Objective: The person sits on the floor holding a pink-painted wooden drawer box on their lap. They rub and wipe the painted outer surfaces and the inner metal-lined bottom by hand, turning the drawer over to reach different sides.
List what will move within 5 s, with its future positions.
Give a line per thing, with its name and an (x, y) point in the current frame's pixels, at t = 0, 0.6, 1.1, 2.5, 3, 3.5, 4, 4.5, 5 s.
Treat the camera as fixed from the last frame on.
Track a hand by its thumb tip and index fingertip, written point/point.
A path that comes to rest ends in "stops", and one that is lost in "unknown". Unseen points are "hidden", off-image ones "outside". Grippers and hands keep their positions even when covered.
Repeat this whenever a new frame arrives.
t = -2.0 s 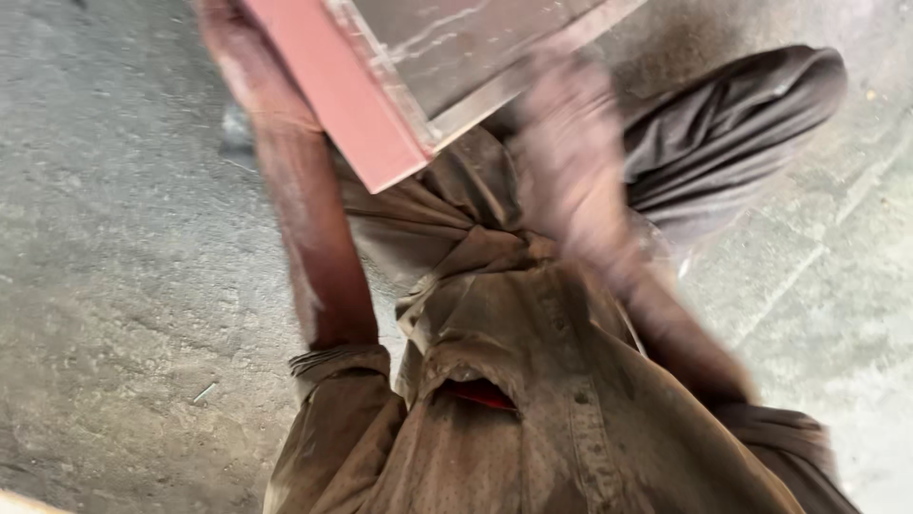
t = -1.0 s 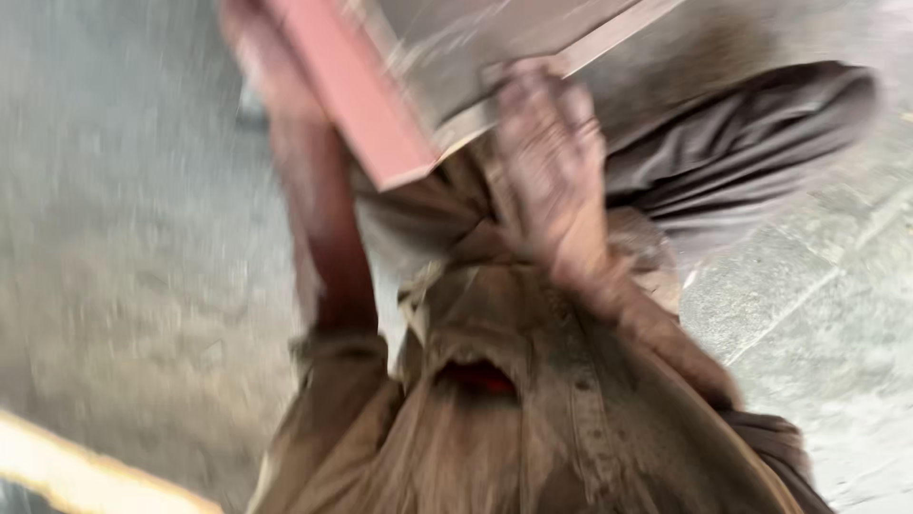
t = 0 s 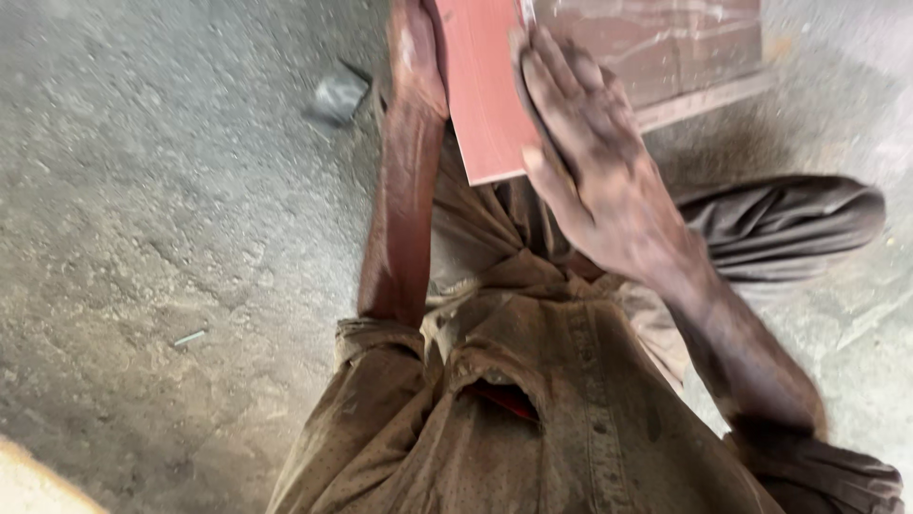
pink-painted metal drawer: (585, 71) outside outside (581, 54) (587, 62) (593, 68) (613, 18) outside (595, 12)
small dark sandpaper piece: (525, 69) outside outside outside (580, 104) (555, 42) (561, 85) outside outside
left hand: outside outside outside (426, 2)/outside unknown
right hand: (531, 160)/(538, 68) outside (575, 7)/outside (569, 33)/outside (588, 165)/(557, 150) (609, 136)/(564, 100) (586, 129)/(548, 72) (490, 27)/outside (486, 40)/outside

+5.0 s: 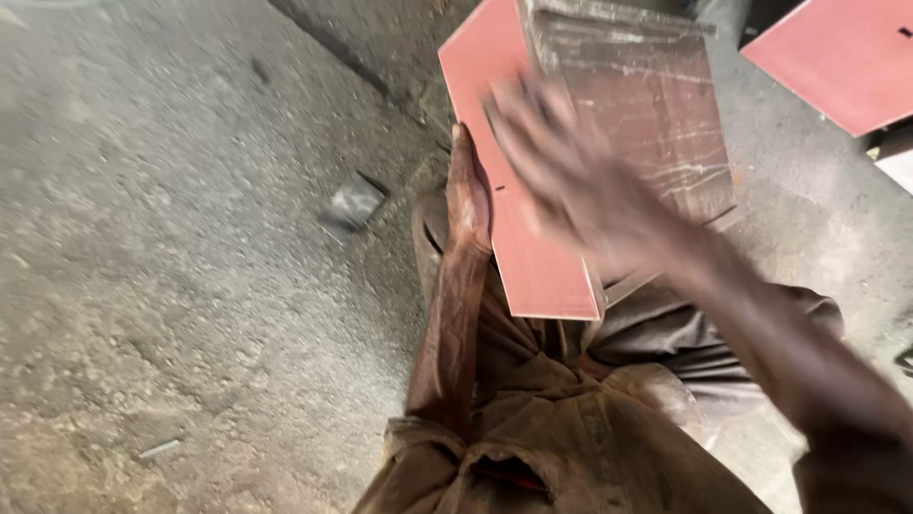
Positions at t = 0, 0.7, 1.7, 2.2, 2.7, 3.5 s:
pink-painted metal drawer: (588, 157) (588, 157) hidden hidden (584, 204) (594, 154)
small dark sandpaper piece: (496, 111) hidden (611, 259) (605, 248) (573, 194) (537, 63)
right hand: (520, 198)/(497, 109) (565, 68)/(540, 24) (613, 304)/(589, 287) (625, 318)/(601, 302) (610, 242)/(580, 208) (549, 100)/(536, 57)

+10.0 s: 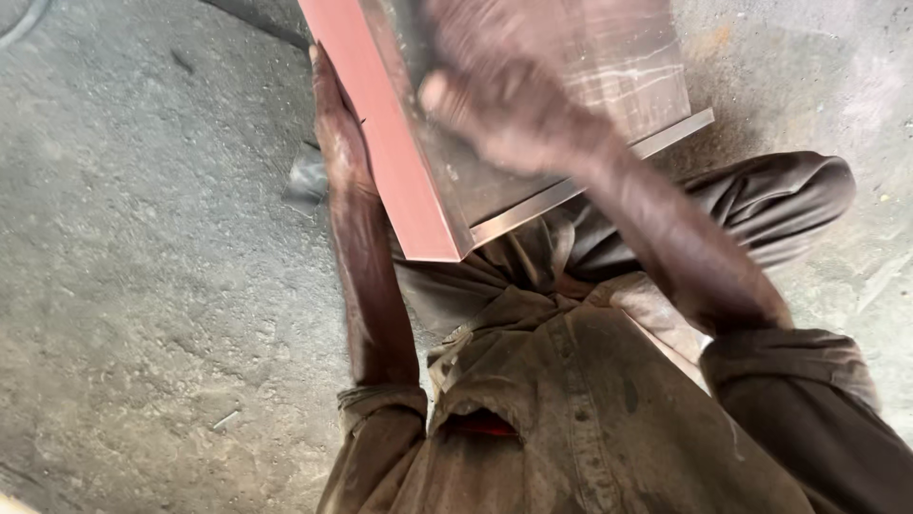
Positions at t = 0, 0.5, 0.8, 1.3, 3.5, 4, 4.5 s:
pink-painted metal drawer: (499, 103) (488, 124) (515, 110) (521, 106) hidden hidden (504, 135)
small dark sandpaper piece: (419, 43) (475, 85) (496, 70) hidden (663, 130) (600, 125) (683, 133)
left hand: (317, 69)/(335, 37) (314, 65)/(338, 38) (323, 58)/(367, 31) (345, 72)/(380, 45) unknown
right hand: (502, 63)/(497, 54) (570, 83)/(559, 85) (542, 82)/(522, 28) (444, 73)/outside (646, 163)/(636, 120) (623, 149)/(581, 167) (696, 161)/(669, 116)

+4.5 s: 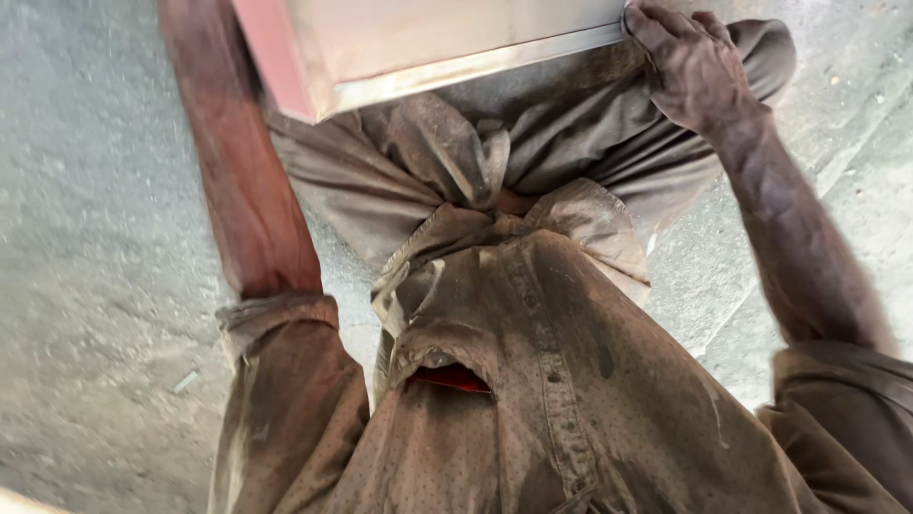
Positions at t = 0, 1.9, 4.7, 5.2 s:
pink-painted metal drawer: (428, 36) outside outside outside
small dark sandpaper piece: (631, 23) hidden outside outside

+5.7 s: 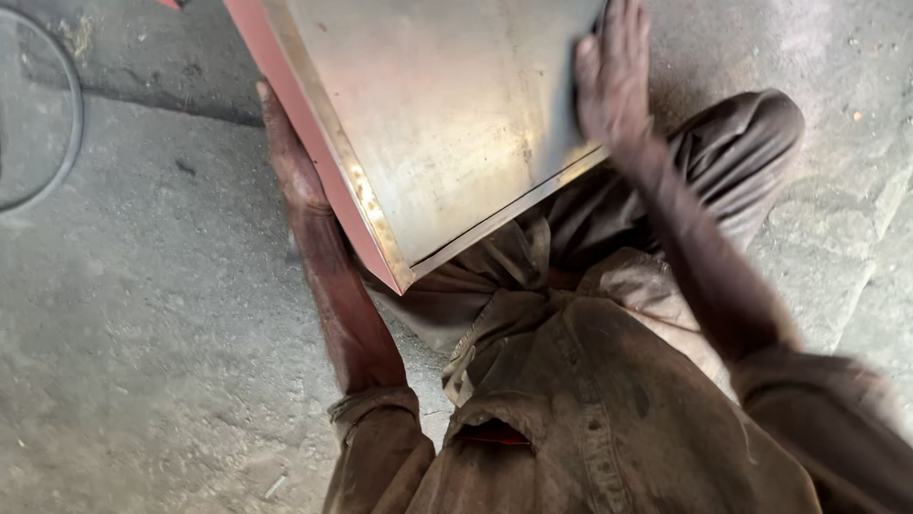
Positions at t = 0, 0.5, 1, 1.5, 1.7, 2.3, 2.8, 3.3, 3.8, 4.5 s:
pink-painted metal drawer: (435, 114) (463, 134) hidden hidden hidden (462, 129) (497, 75) (501, 50) (495, 49) (490, 74)
small dark sandpaper piece: (596, 36) (463, 96) (534, 114) (460, 199) (587, 120) hidden hidden hidden hidden hidden
left hand: (253, 100)/(296, 75) (277, 102)/(327, 67) unknown
right hand: (560, 27)/outside (441, 110)/(436, 109) (514, 153)/(513, 135) (498, 241)/(509, 176) (545, 138)/(574, 72) (536, 80)/(539, 20) (369, 132)/(356, 56) (341, 102)/(321, 10) (299, 48)/outside (315, 39)/outside

